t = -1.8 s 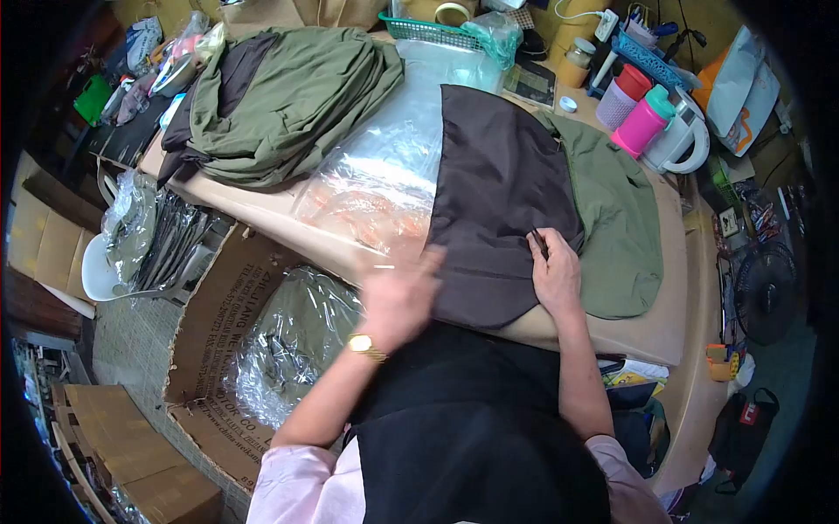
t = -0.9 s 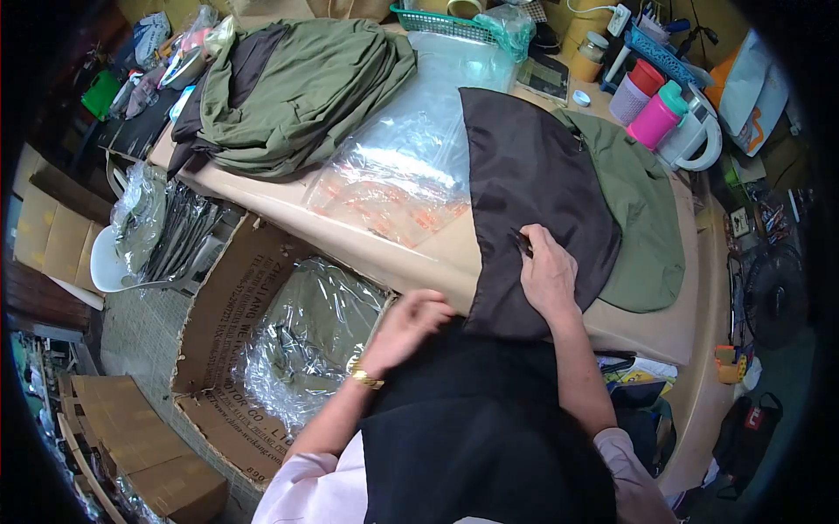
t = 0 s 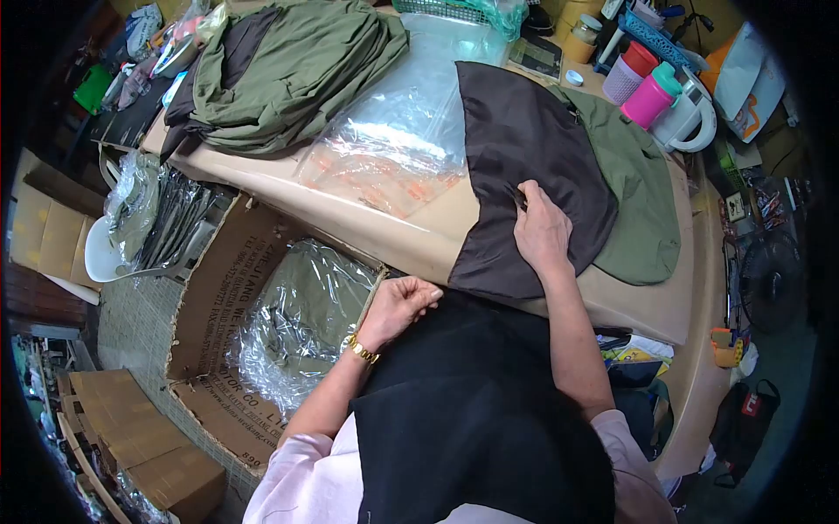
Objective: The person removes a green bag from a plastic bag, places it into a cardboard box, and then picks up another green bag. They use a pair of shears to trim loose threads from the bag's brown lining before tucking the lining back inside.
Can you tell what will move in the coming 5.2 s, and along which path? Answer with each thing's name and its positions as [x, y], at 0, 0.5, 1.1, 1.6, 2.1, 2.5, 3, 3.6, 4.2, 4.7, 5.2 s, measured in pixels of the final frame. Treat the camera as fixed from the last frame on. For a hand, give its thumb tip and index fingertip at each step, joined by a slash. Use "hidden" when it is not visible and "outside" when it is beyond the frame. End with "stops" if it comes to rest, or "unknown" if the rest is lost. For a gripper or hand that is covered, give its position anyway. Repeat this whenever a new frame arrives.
green fabric bag with brown lining: [557, 183] [557, 183] [556, 178] [556, 178] [556, 180] [546, 209] [552, 210] [543, 218] [538, 214] [530, 214] [524, 213]
small black thread shears: [519, 199] [518, 198] [473, 280] [463, 287] [476, 269] [486, 255] [496, 241] [496, 254] [444, 254] [429, 255] [430, 268]
left hand: [439, 289]/[437, 295] [449, 277]/[458, 271] [426, 276]/[444, 278] [430, 279]/[444, 281] [387, 280]/[410, 310] [452, 268]/[439, 257] [443, 253]/[433, 250] [424, 253]/[428, 260] [411, 252]/[423, 260] [410, 251]/[417, 265] [404, 250]/[410, 267]
right hand: [523, 202]/[524, 187] [519, 202]/[524, 188] [472, 285]/[475, 264] [467, 288]/[474, 276] [509, 217]/[529, 187] [509, 259]/[518, 232] [497, 243]/[501, 214] [491, 255]/[495, 228] [452, 263]/[454, 245] [444, 258]/[445, 251] [442, 268]/[447, 259]

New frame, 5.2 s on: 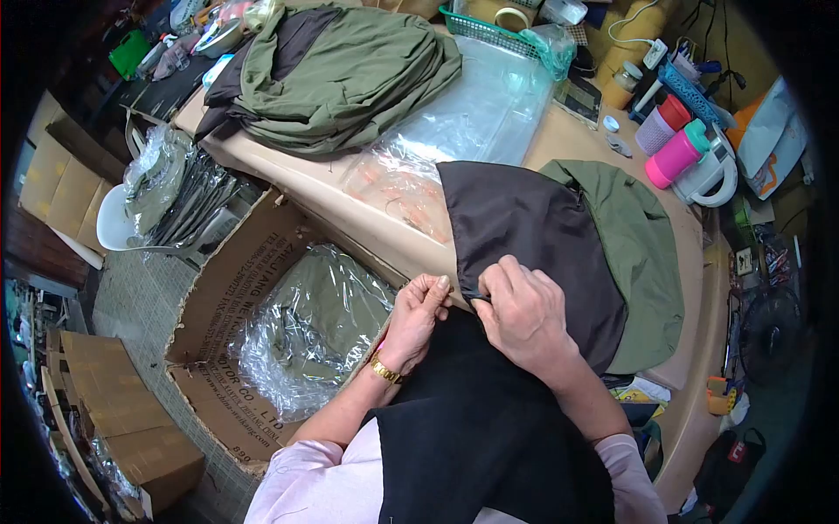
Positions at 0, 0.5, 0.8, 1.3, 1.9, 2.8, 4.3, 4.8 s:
green fabric bag with brown lining: [564, 255] [564, 255] [563, 254] [573, 264] [607, 282] [599, 292] [616, 295] [604, 288]
small black thread shears: [473, 296] [468, 292] [466, 284] [498, 266] [536, 244] [551, 268] [556, 253] hidden
left hand: [444, 274]/[448, 291] [447, 273]/[448, 292] [446, 275]/[448, 292] [470, 284]/[462, 271] [481, 209]/[485, 194] [454, 219]/[464, 218] [483, 244]/[489, 270] [517, 248]/[511, 234]
right hand: [483, 297]/[493, 291] [482, 294]/[489, 291] [484, 284]/[489, 285] [493, 164]/[511, 141] [500, 241]/[511, 222] [512, 254]/[525, 256] [522, 248]/[530, 228] [532, 208]/[531, 215]

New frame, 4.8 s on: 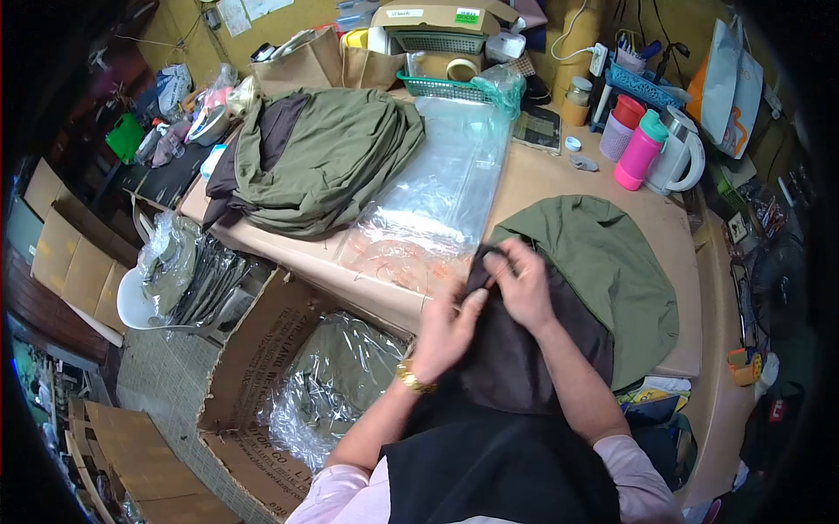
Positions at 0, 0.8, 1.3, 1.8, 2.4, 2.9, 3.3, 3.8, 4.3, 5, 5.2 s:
green fabric bag with brown lining: [570, 304] [573, 257] [545, 253] [537, 277] [538, 287] [537, 291] [542, 295] [527, 294] [537, 296] [549, 299] [544, 292]
left hand: [482, 289]/[478, 277] [531, 317]/[522, 287] [507, 405]/[484, 382] [538, 409]/[534, 398] [507, 400]/[530, 362] [461, 319]/[465, 300] [408, 295]/[405, 296] [475, 309]/[467, 281] [395, 290]/[407, 299] [492, 286]/[491, 293] [483, 300]/[482, 304]
right hand: [489, 251]/[491, 257] [618, 92]/[607, 96] [615, 105]/[602, 112] [612, 194]/[611, 197] [614, 208]/[616, 205] [612, 209]/[615, 206] [612, 208]/[614, 206] [533, 248]/[550, 210] unknown

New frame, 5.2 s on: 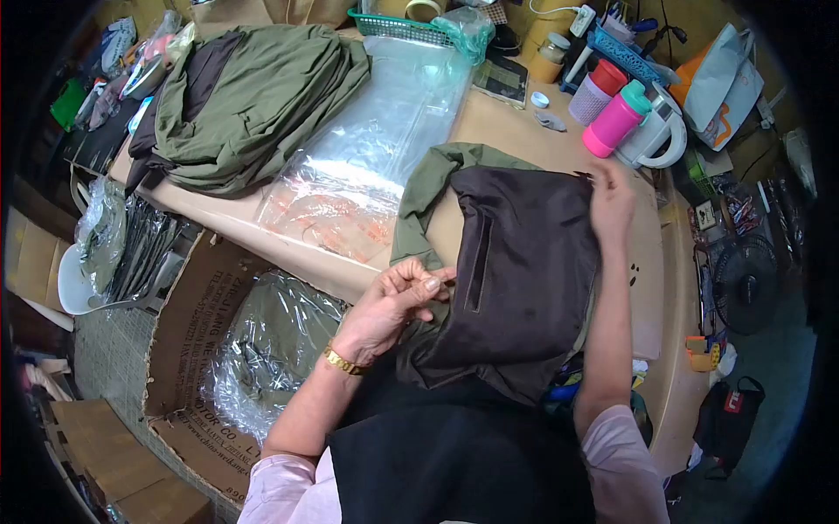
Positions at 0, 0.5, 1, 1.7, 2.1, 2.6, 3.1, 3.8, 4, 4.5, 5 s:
green fabric bag with brown lining: [505, 269] [457, 254] [444, 267] [445, 262] [449, 264] [439, 266] [446, 263] [450, 266] [452, 267] [464, 265] [469, 260]
small black thread shears: [583, 176] [610, 180] [486, 247] [454, 289] [452, 290] [470, 267] [475, 268] [494, 255] [492, 258] [493, 239] [456, 293]
left hand: [428, 274]/[427, 280] [415, 213]/[411, 225] [442, 305]/[441, 298] [412, 298]/[408, 303] [426, 310]/[421, 313] [407, 313]/[409, 303] [436, 274]/[433, 270] [381, 287]/[382, 267] [388, 292]/[387, 287] [411, 304]/[409, 295] [424, 312]/[418, 295]
right hand: [594, 170]/[593, 160] [606, 168]/[609, 170] [472, 253]/[472, 232] [458, 294]/[458, 271] [456, 294]/[457, 283] [450, 267]/[453, 249] [456, 267]/[455, 249] [482, 256]/[479, 239] [480, 257]/[479, 242] [473, 244]/[484, 230] [443, 289]/[448, 275]

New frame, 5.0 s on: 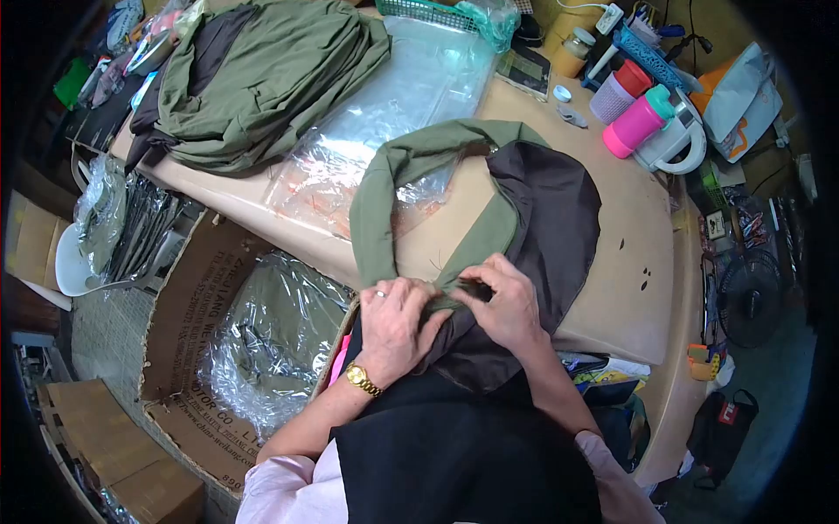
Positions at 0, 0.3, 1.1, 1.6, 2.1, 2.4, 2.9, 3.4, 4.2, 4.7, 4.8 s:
green fabric bag with brown lining: [492, 255] [485, 257] [489, 260] [489, 255] [479, 247] [507, 263] [501, 267] [564, 72] [486, 205] [480, 222] [461, 235]
small black thread shears: [475, 288] [491, 273] [499, 302] [546, 275] [589, 189] stops
left hand: [441, 307]/[436, 289] [444, 306]/[427, 288] [444, 320]/[444, 284] [443, 317]/[450, 282] [367, 237]/[323, 206] [358, 219]/[371, 206] [448, 273]/[453, 263] outside [408, 184]/[354, 119] [309, 233]/[317, 239] [282, 242]/[283, 241]
right hand: [462, 284]/[468, 269] [475, 265]/[479, 258] [467, 299]/[468, 286] [516, 265]/[515, 273] [590, 205]/[604, 210] [585, 231]/[599, 252] [449, 303]/[489, 296] [685, 311]/[707, 154] [590, 252]/[602, 222] [616, 236]/[610, 223] [604, 244]/[602, 236]

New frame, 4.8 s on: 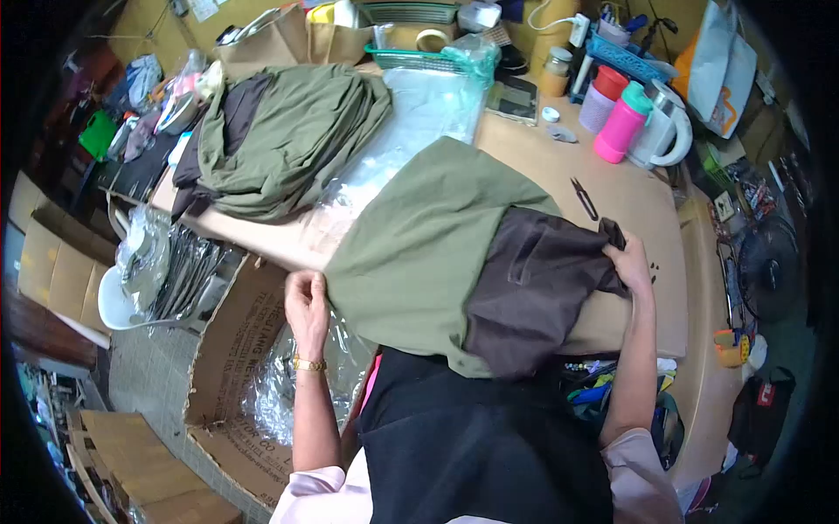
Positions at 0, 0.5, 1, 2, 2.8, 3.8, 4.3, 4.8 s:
green fabric bag with brown lining: [465, 255] [474, 267] [494, 276] [478, 250] [437, 218] [611, 382] [505, 385] [597, 352]
left hand: [317, 274]/[318, 273] [254, 282]/[230, 265] [517, 248]/[497, 227] [545, 282]/[544, 280] [517, 275]/[518, 274] [516, 271]/[542, 203] [525, 227]/[557, 262] [584, 410]/[628, 359]
right hand: [602, 246]/[600, 239] [600, 248]/[600, 236] [616, 309]/[617, 282] [492, 235]/[487, 209] [482, 219]/[461, 199] [533, 245]/[514, 214] [432, 347]/[422, 308] [581, 254]/[555, 226]

